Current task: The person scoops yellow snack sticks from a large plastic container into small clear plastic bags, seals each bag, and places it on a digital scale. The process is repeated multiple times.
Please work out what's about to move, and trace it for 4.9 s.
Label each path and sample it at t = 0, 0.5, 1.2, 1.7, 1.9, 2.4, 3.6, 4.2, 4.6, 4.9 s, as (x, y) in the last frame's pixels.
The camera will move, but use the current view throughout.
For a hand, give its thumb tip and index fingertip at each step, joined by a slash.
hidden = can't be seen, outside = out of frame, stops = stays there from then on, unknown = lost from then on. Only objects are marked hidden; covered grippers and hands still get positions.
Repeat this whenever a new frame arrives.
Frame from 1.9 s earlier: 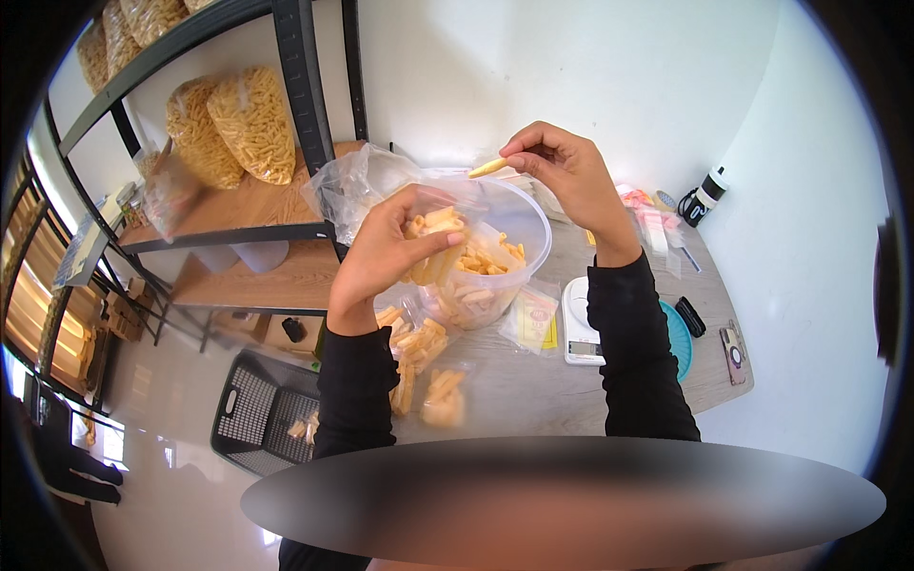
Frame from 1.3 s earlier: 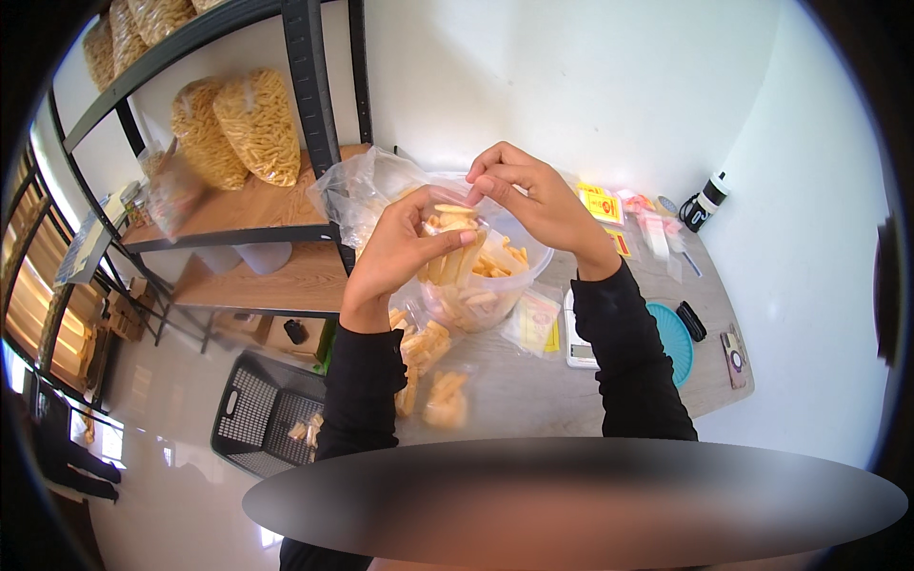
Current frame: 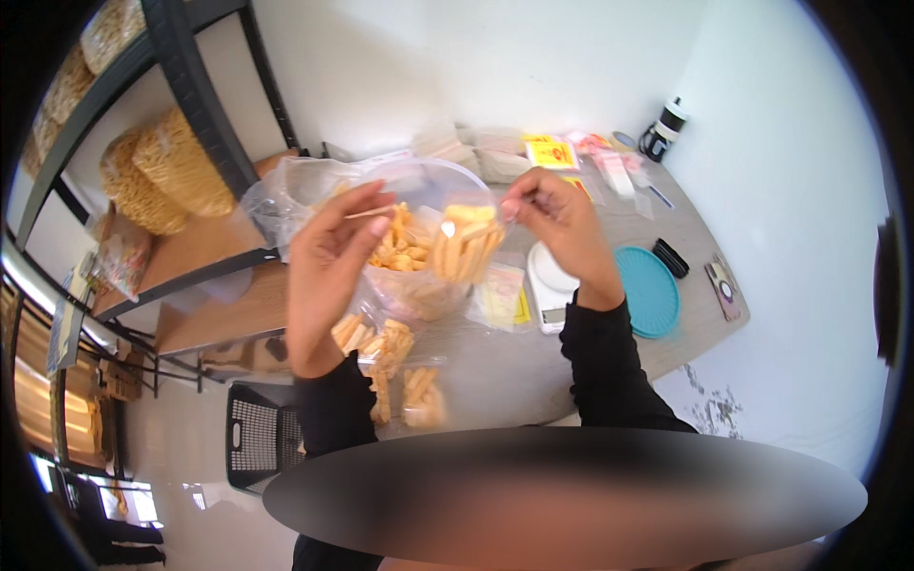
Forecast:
small clear bag of snack sticks: (466, 240) (564, 255) (562, 258) (551, 199) (492, 230) (384, 270) (404, 271) (397, 271) (411, 296) (405, 361)
left hand: (384, 218)/(383, 186) (288, 212)/(297, 194) (303, 208)/(306, 197) (361, 216)/(362, 198) (400, 225)/(399, 203) (370, 223)/(364, 221) (389, 227)/(379, 226) (379, 229)/(370, 230) (344, 273)/(338, 279) (358, 339)/(358, 330)
right hand: (506, 206)/(507, 202) (582, 232)/(579, 233) (584, 234)/(584, 245) (562, 190)/(564, 190) (515, 170)/(516, 171) (424, 216)/(428, 208) (420, 215)/(423, 210) (414, 220)/(419, 212) (427, 217)/(421, 206) (524, 145)/(519, 131)

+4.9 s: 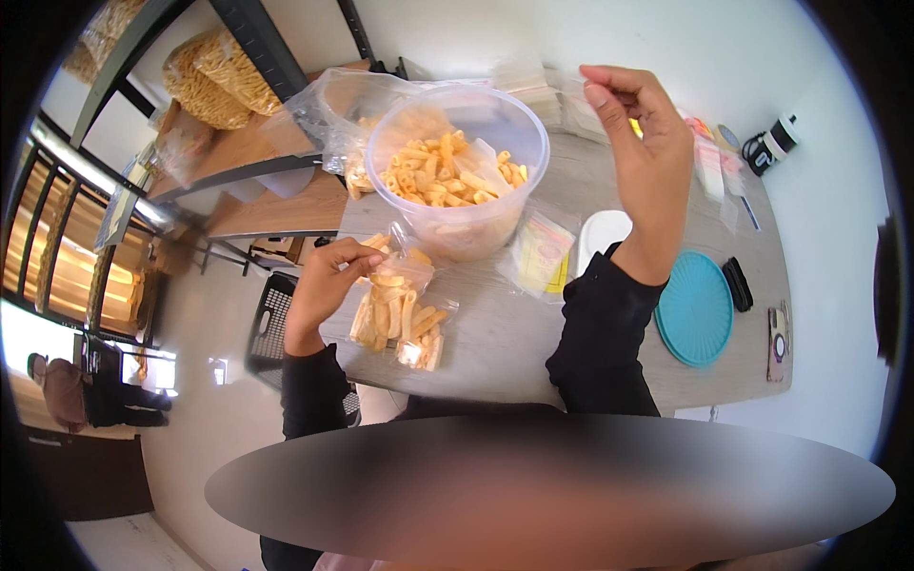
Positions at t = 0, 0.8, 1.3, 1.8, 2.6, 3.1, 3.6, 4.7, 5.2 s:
small clear bag of snack sticks: (391, 300) (412, 294) stops
small clear plastic bag: hidden (548, 241) (562, 218) (483, 280) (467, 273) (453, 273) (450, 273) (456, 281) (455, 223)
left hand: (376, 262)/(379, 252) (361, 255)/(392, 261) (403, 268)/(393, 241) (495, 304)/(481, 267) (461, 287)/(459, 287) (461, 290)/(464, 289) (453, 291)/(451, 295) (458, 302)/(443, 265) (441, 244)/(444, 201)
right hand: (587, 91)/(586, 75) (556, 238)/(559, 216) (575, 218)/(571, 200) (503, 304)/(502, 279) (475, 271)/(479, 267) (471, 292)/(476, 284) (467, 289)/(475, 282) (492, 291)/(469, 293) (482, 249)/(457, 207)

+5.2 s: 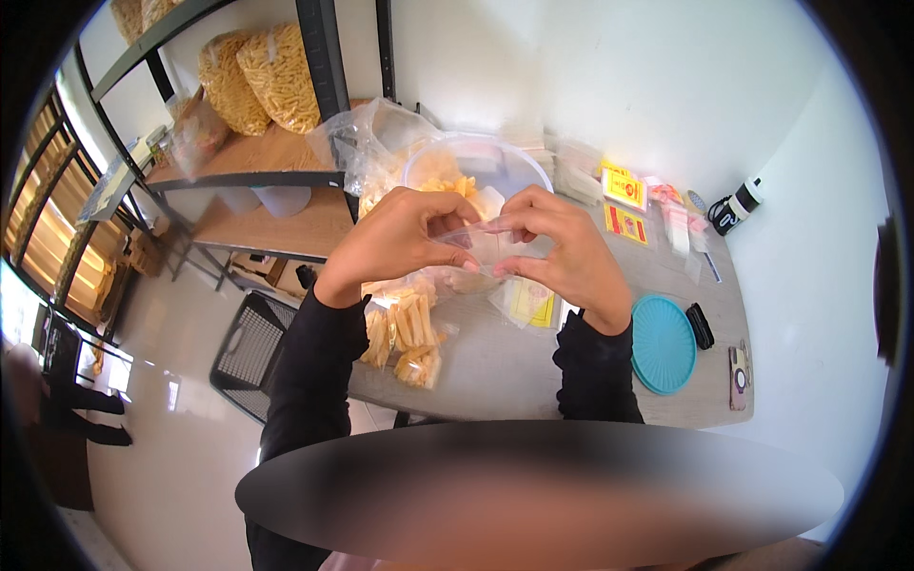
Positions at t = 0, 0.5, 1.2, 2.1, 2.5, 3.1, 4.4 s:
small clear plastic bag: (483, 247) (501, 252) (491, 237) (466, 212) (375, 161) (393, 168) (417, 159)
left hand: (467, 264)/(472, 229) (507, 272)/(524, 249) (496, 265)/(520, 223) (479, 247)/(497, 190) (410, 174)/(387, 131) (420, 187)/(404, 139) (434, 179)/(418, 130)
right hand: (505, 270)/(491, 232) (519, 265)/(503, 242) (510, 262)/(514, 250) (527, 230)/(533, 205) (516, 210)/(515, 200) (492, 216)/(486, 214) (488, 184)/(479, 178)

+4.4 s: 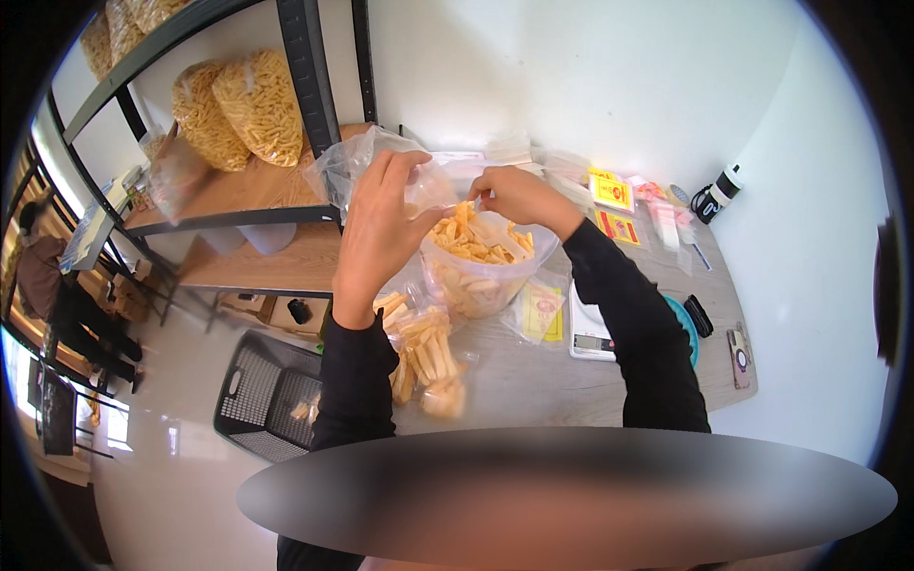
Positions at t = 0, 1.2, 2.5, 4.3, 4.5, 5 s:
small clear plastic bag: (426, 191) (473, 213) (406, 216) (396, 228) (391, 228) (385, 220)
translucent plastic scoop: (491, 228) (491, 228) (491, 228) (491, 228) (490, 233) (508, 212)
left hand: (444, 211)/(425, 162) (491, 243)/(486, 181) (396, 181)/(396, 185) (388, 191)/(389, 188) (382, 188)/(382, 186) (376, 182)/(376, 181)
right hand: (487, 206)/(476, 200) (494, 211)/(495, 193) (506, 202)/(500, 193) (484, 228)/(489, 215) (504, 251)/(507, 231) (537, 194)/(529, 191)

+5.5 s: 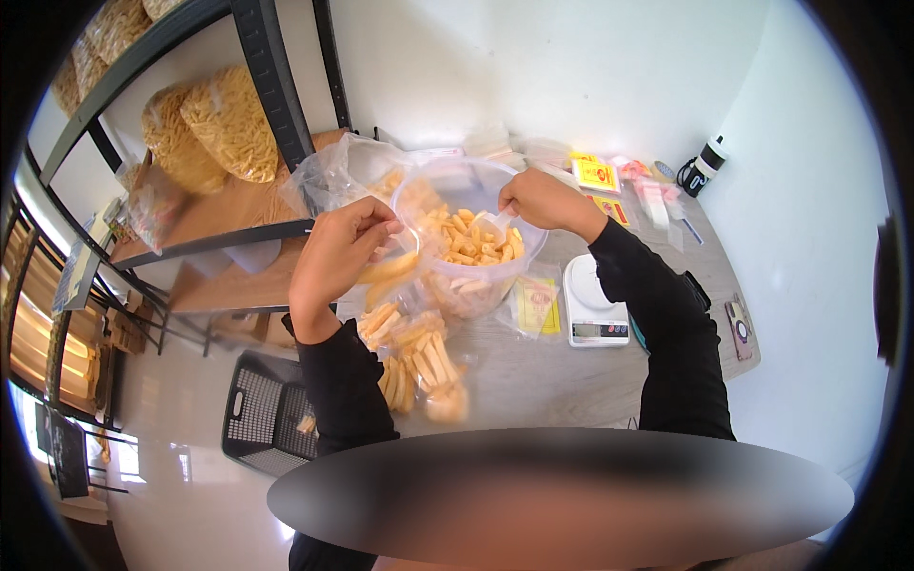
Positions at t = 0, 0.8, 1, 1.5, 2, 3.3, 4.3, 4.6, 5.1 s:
small clear plastic bag: (390, 261) (392, 259) (386, 252) (388, 243) (409, 238) (406, 235) (385, 236) (393, 234) (419, 233)
translucent plastic scoop: (490, 227) (482, 229) (483, 230) (479, 226) (487, 202) (499, 179) (452, 228) (457, 238) hidden
left hand: (391, 226)/(391, 226) (389, 220)/(388, 220) (378, 215)/(378, 216) (377, 209)/(378, 210) (389, 206)/(401, 199) (415, 216)/(403, 203) (381, 201)/(385, 192) (391, 201)/(396, 193) (424, 214)/(424, 200)
right hand: (516, 206)/(507, 205) (512, 204)/(503, 207) (515, 206)/(504, 208) (516, 198)/(505, 203) (542, 173)/(527, 177) (559, 151)/(544, 155) (505, 192)/(496, 196) (503, 219)/(500, 214) (456, 226)/(461, 216)

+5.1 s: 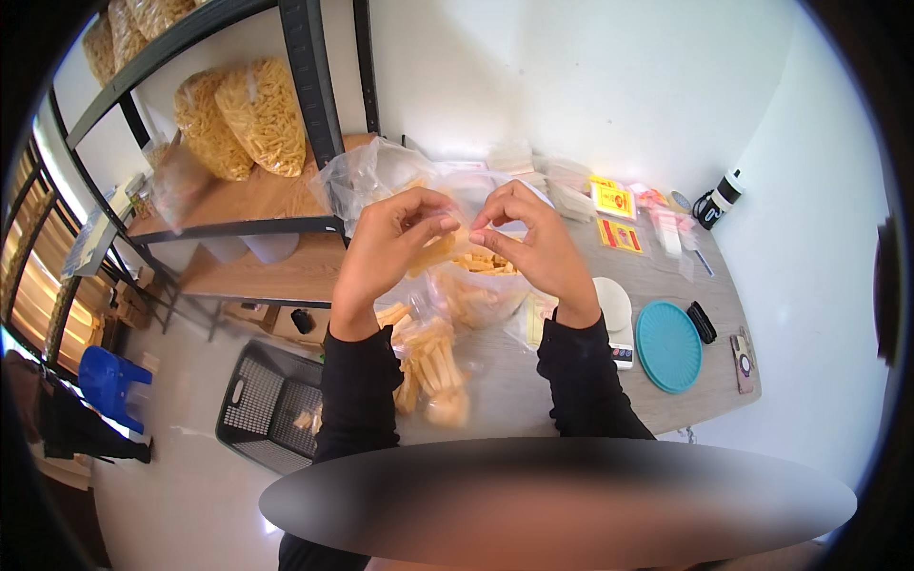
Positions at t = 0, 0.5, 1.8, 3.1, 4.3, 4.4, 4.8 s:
small clear plastic bag: (440, 240) (466, 232) (438, 209) (451, 220) (463, 202) (465, 202) (478, 230)
translucent plastic scoop: hidden hidden (477, 242) (491, 177) (490, 253) (490, 253) hidden
left hand: (446, 222)/(447, 208) (475, 256)/(467, 172) (450, 226)/(435, 174) (479, 231)/(446, 180) (493, 215)/(443, 167) (493, 216)/(450, 170) (461, 190)/(465, 182)
right hand: (476, 236)/(481, 227) (486, 221)/(490, 217) (517, 246)/(520, 232) (546, 160)/(529, 144) (486, 205)/(493, 193) (487, 201)/(494, 192) (516, 193)/(521, 190)

